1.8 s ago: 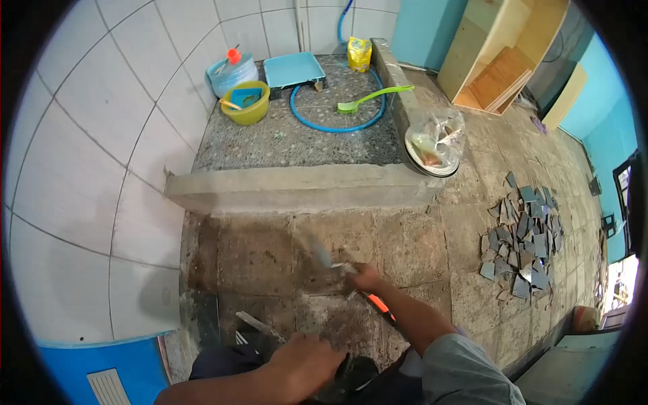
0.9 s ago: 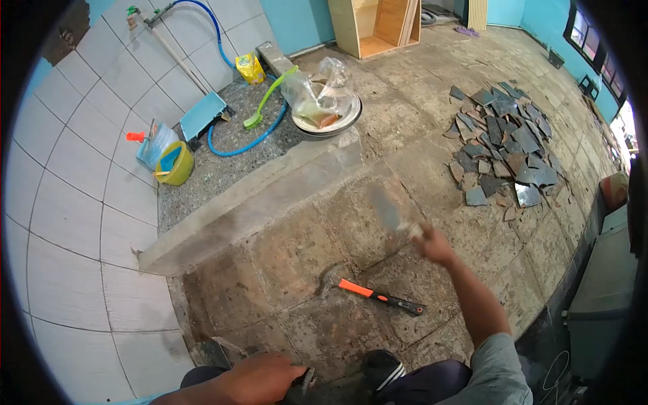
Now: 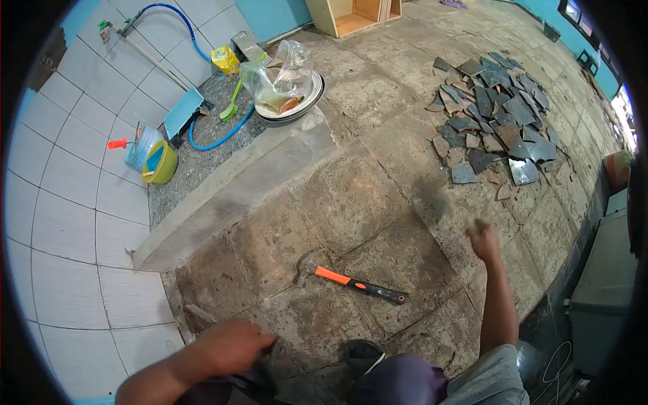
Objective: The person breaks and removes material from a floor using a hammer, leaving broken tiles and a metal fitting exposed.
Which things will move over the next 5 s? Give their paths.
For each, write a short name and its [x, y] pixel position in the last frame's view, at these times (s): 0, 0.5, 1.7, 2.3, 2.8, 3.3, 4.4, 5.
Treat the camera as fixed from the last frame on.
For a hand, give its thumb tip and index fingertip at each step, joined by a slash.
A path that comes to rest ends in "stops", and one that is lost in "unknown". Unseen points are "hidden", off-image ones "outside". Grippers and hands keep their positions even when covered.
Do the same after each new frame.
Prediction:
claw hammer with orange and black handle: [344, 280] [344, 280] [228, 287] [212, 288] [212, 283] [232, 281] [205, 299] [211, 284]
metal chisel with black grip and hand guard: [228, 329] [249, 270] [177, 287] [178, 283] [175, 284] [181, 281] [169, 280] [173, 278]
pointed metal trowel with wooden handle: [441, 208] [438, 185] stops
left hand: [254, 350]/[270, 341] [260, 279]/[263, 271] [184, 288]/[180, 280] [185, 283]/[181, 278] [183, 282]/[179, 278] [188, 281]/[185, 274] [175, 280]/[171, 274] [179, 279]/[175, 274]
right hand: [467, 231]/[474, 222] [401, 260]/[408, 241] [216, 301]/[224, 297] [197, 296]/[202, 296] [193, 288]/[199, 284] [216, 288]/[221, 290] [193, 306]/[200, 304] [198, 293]/[205, 293]

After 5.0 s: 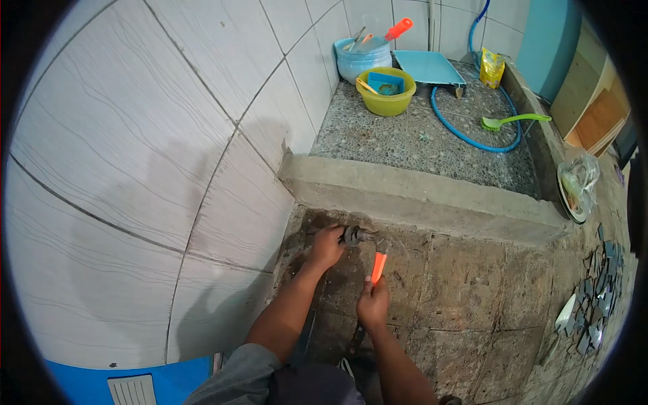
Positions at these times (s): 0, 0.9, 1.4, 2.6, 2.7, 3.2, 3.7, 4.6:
claw hammer with orange and black handle: [377, 274] [444, 288] [398, 289] [433, 281] [458, 278] [391, 297] [432, 288] [432, 275]
metal chisel with black grip and hand guard: [334, 234] [332, 242] [337, 254] [333, 256] [333, 253] [334, 253] [338, 237] [340, 235]
left hand: [344, 242]/[344, 233] [345, 249]/[343, 239] [346, 261]/[346, 248] [345, 266]/[346, 253] [345, 262]/[345, 249] [345, 264]/[346, 250] [346, 247]/[353, 238] [346, 244]/[353, 233]
right hand: [370, 282]/[374, 286] [440, 283]/[430, 281] [391, 291]/[386, 298] [433, 279]/[422, 286] [460, 276]/[446, 281] [385, 298]/[379, 307] [430, 285]/[422, 296] [428, 271]/[419, 279]

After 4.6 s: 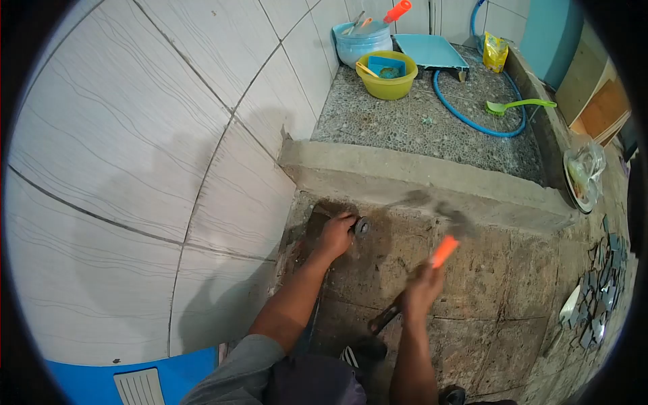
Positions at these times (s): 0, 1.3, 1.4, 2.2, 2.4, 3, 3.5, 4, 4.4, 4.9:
claw hammer with orange and black handle: [436, 262] [421, 267] [383, 268] [491, 268] [387, 267] [437, 269] [371, 283] [425, 275] [436, 276] [462, 280]
metal chisel with black grip and hand guard: [342, 221] [337, 223] [337, 223] [338, 230] [337, 230] [338, 243] [325, 242] [354, 265] [337, 222] [337, 221]
left hand: [349, 230]/[356, 219] [349, 230]/[348, 219] [348, 232]/[349, 220] [351, 238]/[348, 225] [350, 236]/[348, 225] [349, 251]/[349, 237] [338, 252]/[340, 239] [359, 272]/[367, 264] [343, 232]/[348, 220] [345, 230]/[349, 218]
right hand: [433, 258]/[423, 266] [412, 261]/[415, 260] [376, 266]/[380, 269] [503, 262]/[490, 254] [382, 267]/[385, 273] [436, 264]/[427, 273] [368, 283]/[371, 289] [423, 271]/[414, 281] [437, 272]/[428, 280] [468, 276]/[456, 269]

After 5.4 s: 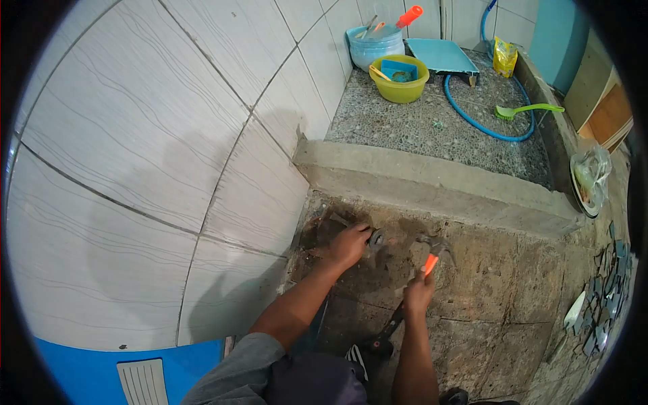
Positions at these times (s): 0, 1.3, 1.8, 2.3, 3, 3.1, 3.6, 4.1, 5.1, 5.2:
claw hammer with orange and black handle: [426, 271] [444, 269] [390, 270] [426, 286] [387, 271] [403, 276] [412, 266] [444, 278] [430, 365] [430, 365]
metal chisel with black grip and hand guard: [356, 231] [351, 229] [350, 222] [351, 227] [343, 216] [344, 217] [340, 217] [381, 279] [409, 316] [430, 313]
left hand: [361, 241]/[368, 229] [357, 240]/[361, 226] [357, 230]/[358, 219] [359, 236]/[363, 224] [349, 224]/[353, 214] [347, 228]/[351, 218] [344, 227]/[344, 215] [394, 286]/[394, 272] [433, 330]/[421, 317] [448, 320]/[441, 305]
right hand: [424, 268]/[416, 275] [443, 264]/[435, 274] [388, 267]/[387, 274] [425, 278]/[419, 274] [386, 265]/[380, 274] [398, 268]/[389, 276] [407, 261]/[402, 269] [434, 278]/[437, 285] [554, 346]/[562, 342] [557, 343]/[562, 342]

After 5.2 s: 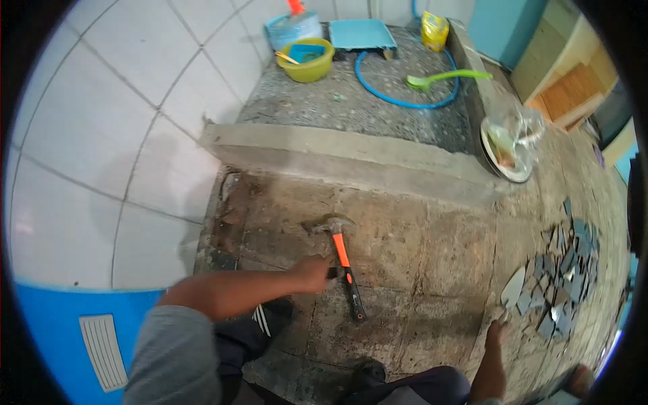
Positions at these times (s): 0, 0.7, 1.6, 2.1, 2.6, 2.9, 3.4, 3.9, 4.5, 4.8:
metal chisel with black grip and hand guard: [314, 272] [334, 345] [174, 389] [176, 394] [147, 391] [148, 390] [171, 362] [245, 317] [289, 320] [302, 344]
pointed metal trowel with wooden handle: [510, 298] [397, 254] [282, 232] [202, 212] [231, 250] [212, 215] [326, 219] [488, 263] [485, 275] [495, 276]
left hand: [333, 281]/[327, 266] [339, 343]/[337, 334] outside/[219, 394] outside/[211, 397] [178, 398]/[180, 377] [185, 396]/[185, 373] [200, 377]/[203, 363] [289, 340]/[294, 330] [309, 336]/[317, 328] [323, 371]/[339, 349]
right hand: [494, 321]/[502, 322] [434, 287]/[438, 274] [282, 251]/[289, 252] [218, 225]/[216, 229] [232, 256]/[234, 257] [220, 225]/[216, 232] [339, 245]/[337, 250] [473, 282]/[473, 285] [489, 304]/[500, 296] [457, 271]/[458, 261]

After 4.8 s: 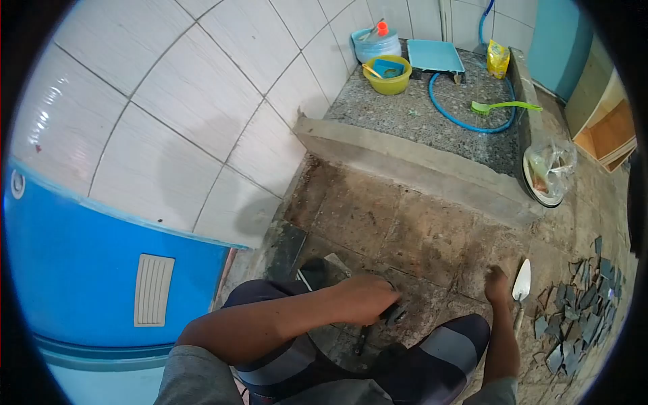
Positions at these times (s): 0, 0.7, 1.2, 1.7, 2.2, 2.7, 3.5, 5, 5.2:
claw hammer with orange and black handle: [362, 338] [348, 283] [332, 293] [307, 288] [277, 271] [249, 256] [235, 248] [266, 255] [279, 263]
metal chisel with black grip and hand guard: [364, 289] [340, 229] [301, 220] [297, 220] [297, 224] [294, 218] [294, 216] [298, 214] [298, 222]
left hand: [375, 312]/[390, 299] [341, 238]/[350, 224] [307, 229]/[314, 217] [302, 226]/[307, 215] [298, 230]/[306, 219] [297, 223]/[300, 214] [296, 221]/[301, 214] [302, 220]/[307, 210] [302, 229]/[307, 216]
right hand: [488, 275]/[490, 267] [366, 285]/[381, 283] [370, 299]/[379, 300] [353, 290]/[358, 291] [336, 274]/[339, 275] [323, 252]/[326, 250] [311, 242]/[317, 246] [328, 255]/[327, 261] [338, 262]/[336, 268]

